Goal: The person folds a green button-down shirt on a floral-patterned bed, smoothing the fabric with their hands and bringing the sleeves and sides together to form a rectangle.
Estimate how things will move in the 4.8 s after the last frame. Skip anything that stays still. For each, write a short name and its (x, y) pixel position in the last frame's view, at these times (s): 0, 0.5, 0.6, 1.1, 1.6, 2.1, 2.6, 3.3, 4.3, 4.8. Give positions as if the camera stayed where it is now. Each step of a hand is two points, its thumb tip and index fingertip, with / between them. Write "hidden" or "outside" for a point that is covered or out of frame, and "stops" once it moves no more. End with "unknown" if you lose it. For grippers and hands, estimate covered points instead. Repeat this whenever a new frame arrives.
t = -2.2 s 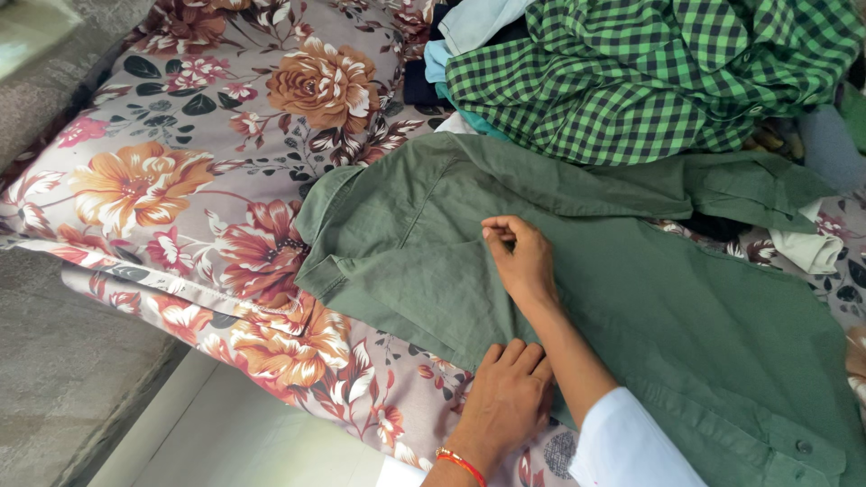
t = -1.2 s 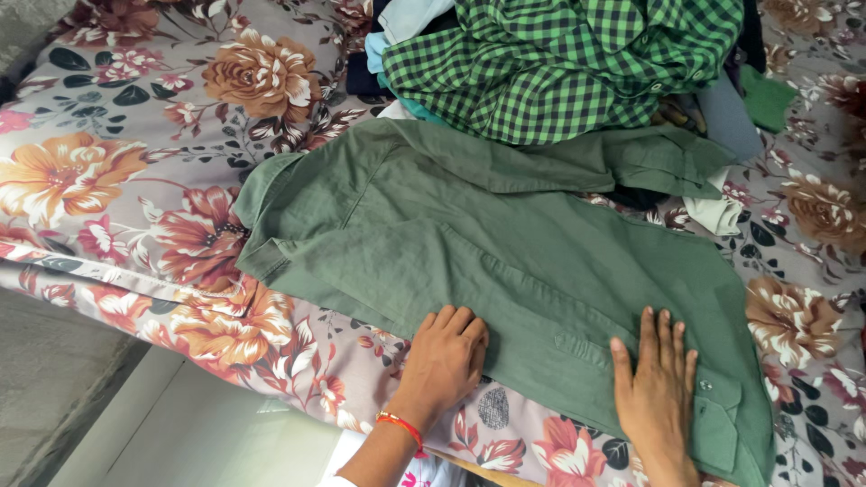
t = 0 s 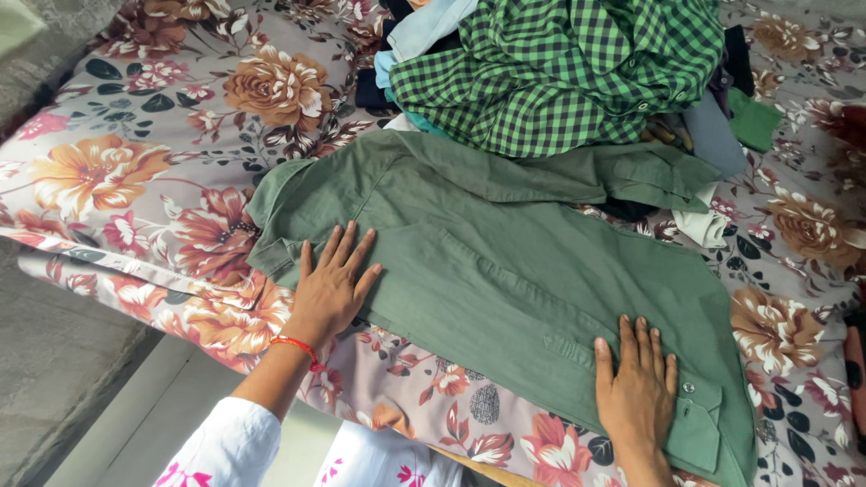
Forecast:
olive green button-down shirt: (503, 281) (505, 282) (502, 281) (467, 285) (482, 278) (481, 294) (482, 298) (480, 298) (470, 290) (461, 283)
left hand: (378, 272)/(368, 229) (407, 279)/(398, 239) (443, 286)/(441, 252) (543, 245)/(555, 227) (537, 202)/(542, 181) (507, 276)/(514, 261) (551, 278)/(553, 260) (576, 260)/(566, 246) (368, 158)/(357, 135) (372, 158)/(360, 168)
right hand: (603, 346)/(630, 319) (604, 340)/(613, 318) (615, 330)/(619, 311) (658, 262)/(656, 239) (681, 242)/(691, 232) (727, 349)/(721, 333) (736, 328)/(730, 311) (732, 309)/(748, 320) (475, 257)/(482, 246) (451, 230)/(457, 242)

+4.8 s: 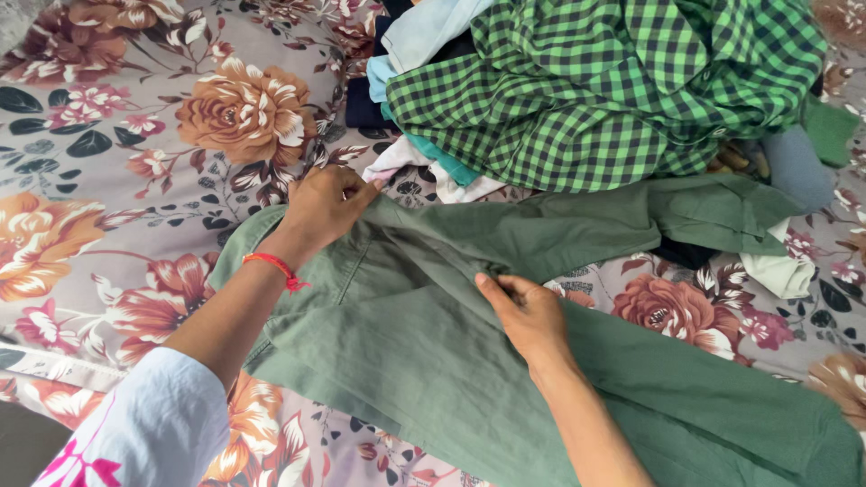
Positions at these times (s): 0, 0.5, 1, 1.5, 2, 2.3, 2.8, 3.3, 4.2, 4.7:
olive green button-down shirt: (494, 345) (502, 333) (511, 351) (517, 350) (521, 352) (515, 355) (511, 366) (507, 374) (516, 364) (526, 374)
left hand: (377, 187)/(363, 196) (348, 221)/(334, 197) (501, 341)/(530, 303) (470, 349)/(497, 329) (462, 351)/(493, 335) (459, 351)/(489, 337) (538, 375)/(573, 338) (536, 353)/(553, 335) (541, 379)/(559, 363) (545, 376)/(559, 362)
right hand: (479, 280)/(486, 289) (455, 369)/(468, 335) (558, 369)/(562, 337) (635, 311)/(666, 272) (721, 295)/(765, 270) (736, 313)/(777, 280) (750, 336)/(787, 307) (813, 424)/(826, 397) (767, 468)/(802, 469) (797, 483)/outside

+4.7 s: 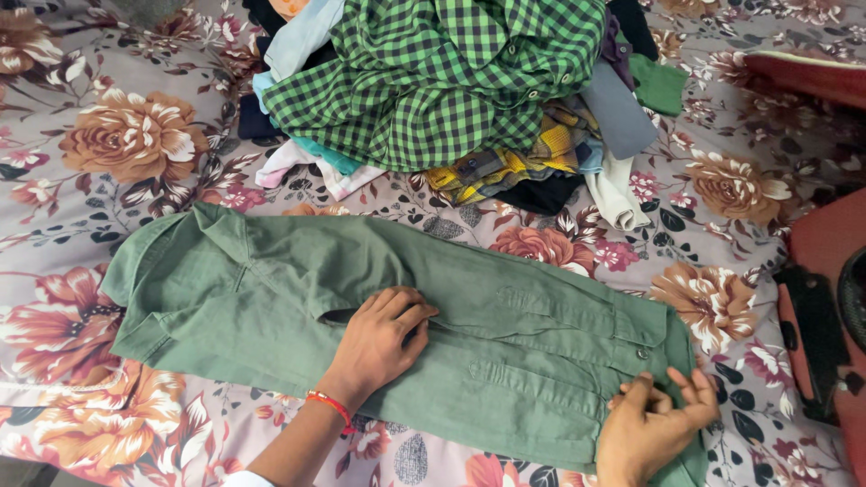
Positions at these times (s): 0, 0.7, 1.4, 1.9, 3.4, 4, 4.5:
olive green button-down shirt: (413, 331) (410, 339) (410, 328) (416, 326) (390, 327) (405, 321) (408, 317)
left hand: (423, 327)/(431, 312) (411, 331)/(427, 303) (407, 327)/(408, 276) (388, 314)/(392, 276) (280, 322)/(265, 292) (243, 241)/(206, 221) (212, 221)/(209, 218)
right hand: (642, 378)/(690, 374) (656, 368)/(689, 377) (460, 349)/(484, 318) (429, 334)/(439, 307) (297, 337)/(325, 315) (305, 324)/(319, 330) (308, 325)/(316, 350)

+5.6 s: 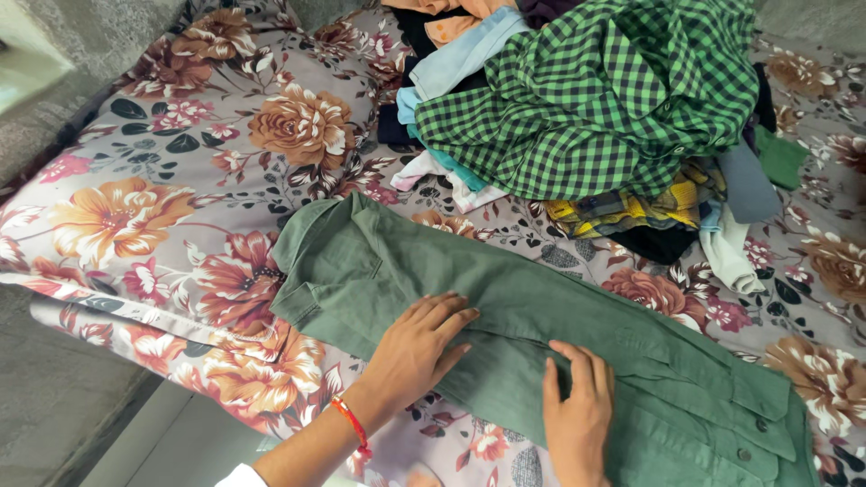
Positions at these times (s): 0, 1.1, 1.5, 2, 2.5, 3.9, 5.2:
olive green button-down shirt: (521, 335) (525, 340) (528, 338) (515, 333) (502, 325) (502, 323) (502, 331)
left hand: (462, 347)/(472, 312) (421, 346)/(447, 327) (366, 280)/(366, 258) (366, 223)/(357, 212) (343, 222)/(339, 201) (343, 190)/(345, 179) (337, 225)/(329, 194)
right hand: (550, 362)/(558, 343) (622, 400)/(621, 385) (541, 401)/(543, 386) (407, 331)/(422, 310) (409, 344)/(411, 332) stops

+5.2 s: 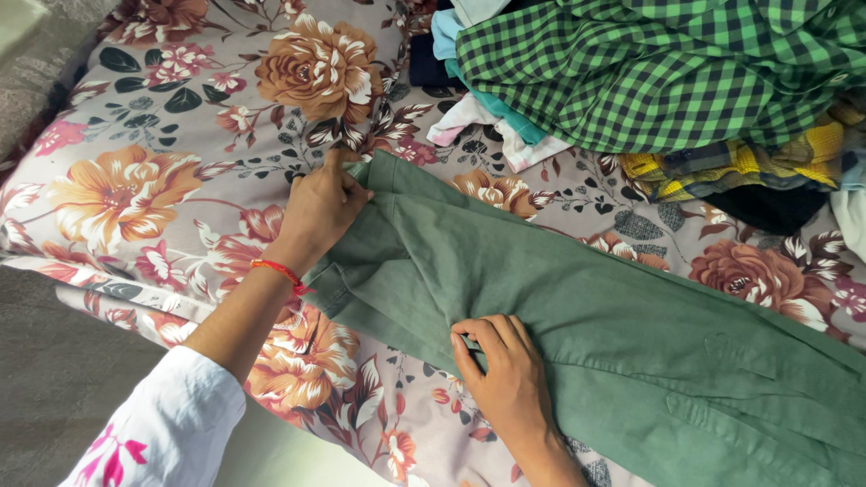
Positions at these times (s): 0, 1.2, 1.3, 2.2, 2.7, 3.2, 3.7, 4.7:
olive green button-down shirt: (568, 325) (607, 349) (595, 339) (561, 309) (553, 301) (558, 310) (553, 316) (585, 342)
left hand: (366, 192)/(353, 156) (462, 312)/(455, 270) (476, 335)/(469, 287) (374, 149)/(374, 139) (376, 149)/(372, 148) (370, 150)/(366, 146) (482, 300)/(475, 242) (622, 387)/(647, 355)
right hand: (457, 339)/(463, 332) (481, 361)/(480, 340) (499, 366)/(497, 346) (418, 162)/(422, 155) (420, 162)/(428, 161) (460, 175)/(484, 196) (586, 269)/(597, 239) outside

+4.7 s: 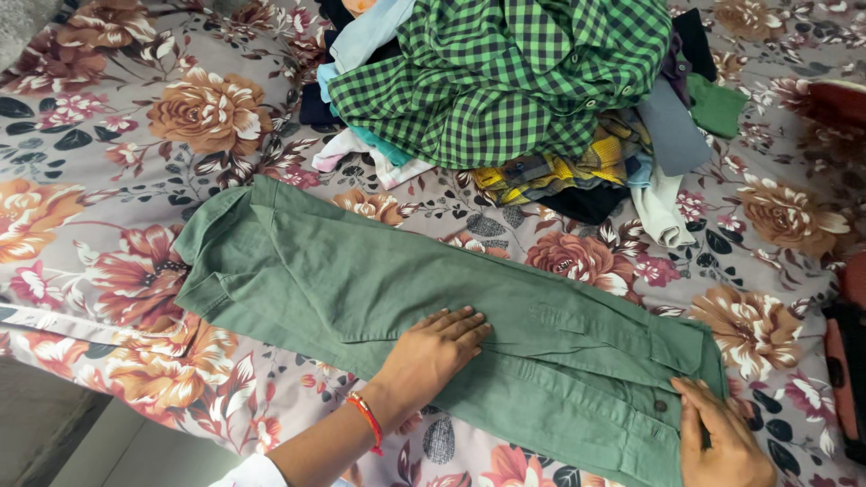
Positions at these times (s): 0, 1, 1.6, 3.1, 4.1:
left hand: (471, 353)/(487, 323) (556, 351)/(563, 304) (560, 320)/(571, 293) (568, 348)/(575, 306) (559, 349)/(564, 307)
right hand: (687, 400)/(681, 379) (669, 332)/(667, 307) (657, 297)/(656, 289) (663, 335)/(671, 321) (678, 386)/(692, 372)

